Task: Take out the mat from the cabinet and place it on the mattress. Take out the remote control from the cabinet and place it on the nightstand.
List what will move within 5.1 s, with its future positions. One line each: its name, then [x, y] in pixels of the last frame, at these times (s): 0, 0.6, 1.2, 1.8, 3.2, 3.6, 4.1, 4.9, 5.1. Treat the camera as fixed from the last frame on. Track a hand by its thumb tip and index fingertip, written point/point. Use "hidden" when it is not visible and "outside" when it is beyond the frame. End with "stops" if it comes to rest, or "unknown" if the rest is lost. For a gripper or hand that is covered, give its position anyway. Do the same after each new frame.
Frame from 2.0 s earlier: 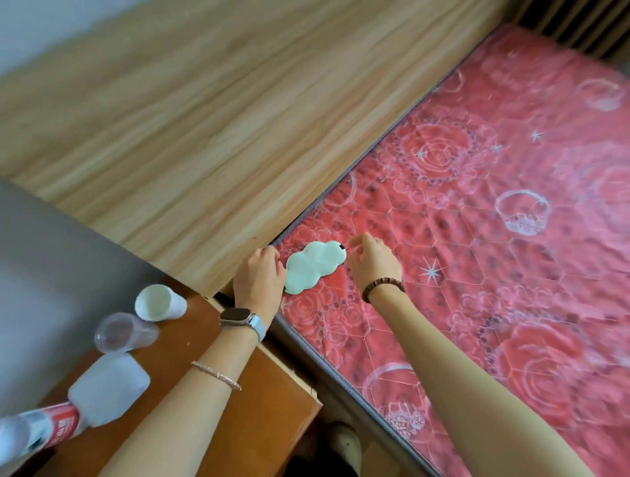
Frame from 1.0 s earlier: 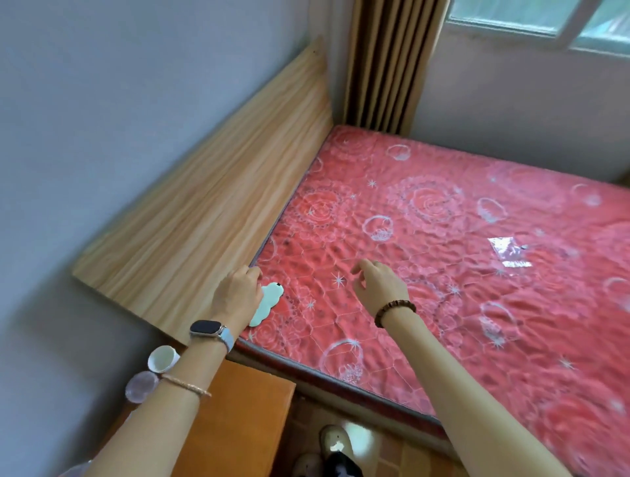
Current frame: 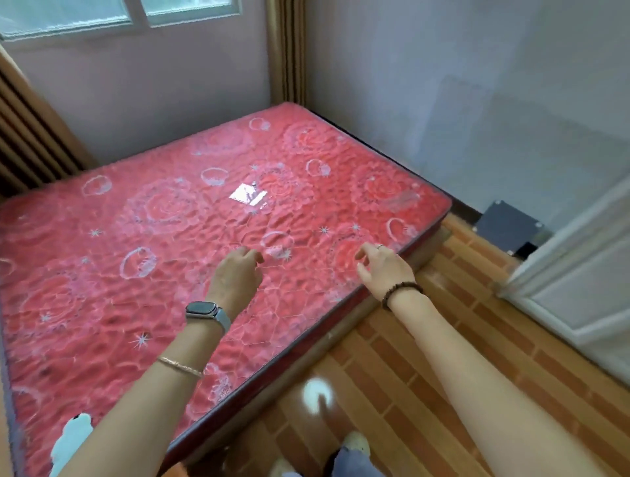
left hand: [254, 268]/[259, 261] [482, 258]/[483, 259] outside outside outside outside outside outside outside
right hand: [360, 260]/[360, 256] [587, 305]/[580, 300] outside outside outside outside outside outside outside

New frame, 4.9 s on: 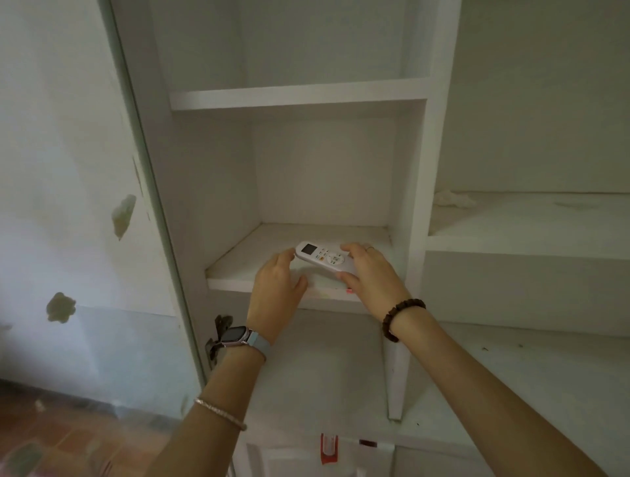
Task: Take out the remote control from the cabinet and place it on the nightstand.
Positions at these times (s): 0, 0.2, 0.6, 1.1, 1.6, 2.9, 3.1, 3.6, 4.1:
white remote control: [327, 258] [324, 274] [306, 345] outside outside hidden hidden hidden hidden
left hand: [302, 274]/[294, 249] [297, 292]/[290, 265] [271, 364]/[267, 336] outside outside unknown
right hand: [339, 270]/[341, 241] [337, 287]/[339, 256] [320, 363]/[322, 325] outside outside unknown

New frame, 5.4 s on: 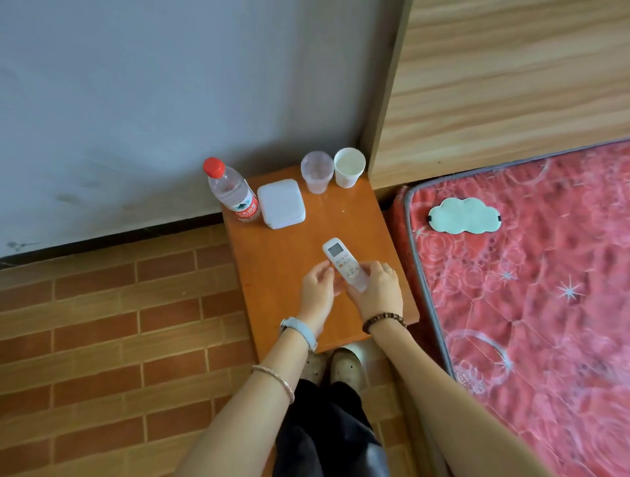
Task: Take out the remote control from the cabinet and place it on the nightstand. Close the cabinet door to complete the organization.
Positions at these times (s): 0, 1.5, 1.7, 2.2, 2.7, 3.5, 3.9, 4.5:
white remote control: [345, 265] [355, 227] [355, 227] [356, 231] [356, 231] [356, 231] hidden hidden
left hand: [330, 271]/[334, 263] [357, 227]/[355, 216] [356, 231]/[353, 218] [350, 237]/[349, 215] [382, 292]/[393, 256] outside unknown
right hand: [351, 285]/[361, 268] [371, 231]/[367, 221] [370, 233]/[367, 221] [425, 239]/[422, 224] [522, 320]/[517, 288] outside unknown

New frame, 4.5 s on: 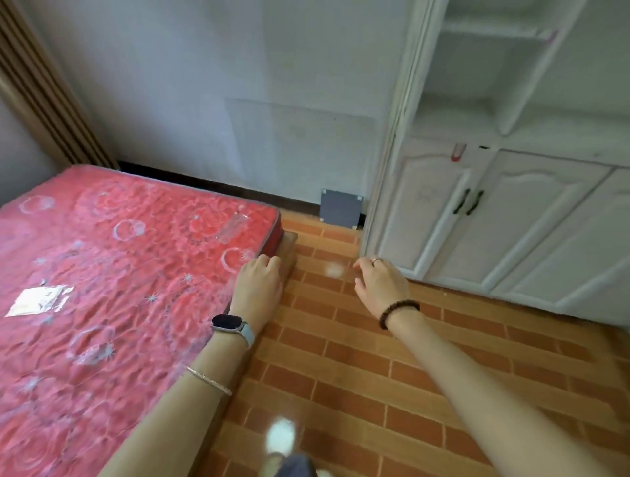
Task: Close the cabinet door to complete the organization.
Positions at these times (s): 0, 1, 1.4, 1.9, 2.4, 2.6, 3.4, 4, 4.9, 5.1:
white-framed glass cabinet door with stickers: [413, 64] [413, 64] [413, 64] [413, 64] outside outside outside outside outside outside
left hand: [268, 277]/[276, 273] [385, 91]/[393, 80] [425, 56]/[427, 33] [433, 7]/outside [431, 3]/outside [432, 10]/outside [479, 16]/outside [558, 23]/outside [576, 16]/outside [575, 11]/outside
right hand: [358, 274]/[356, 264] [497, 104]/[495, 93] outside outside outside outside outside outside outside outside

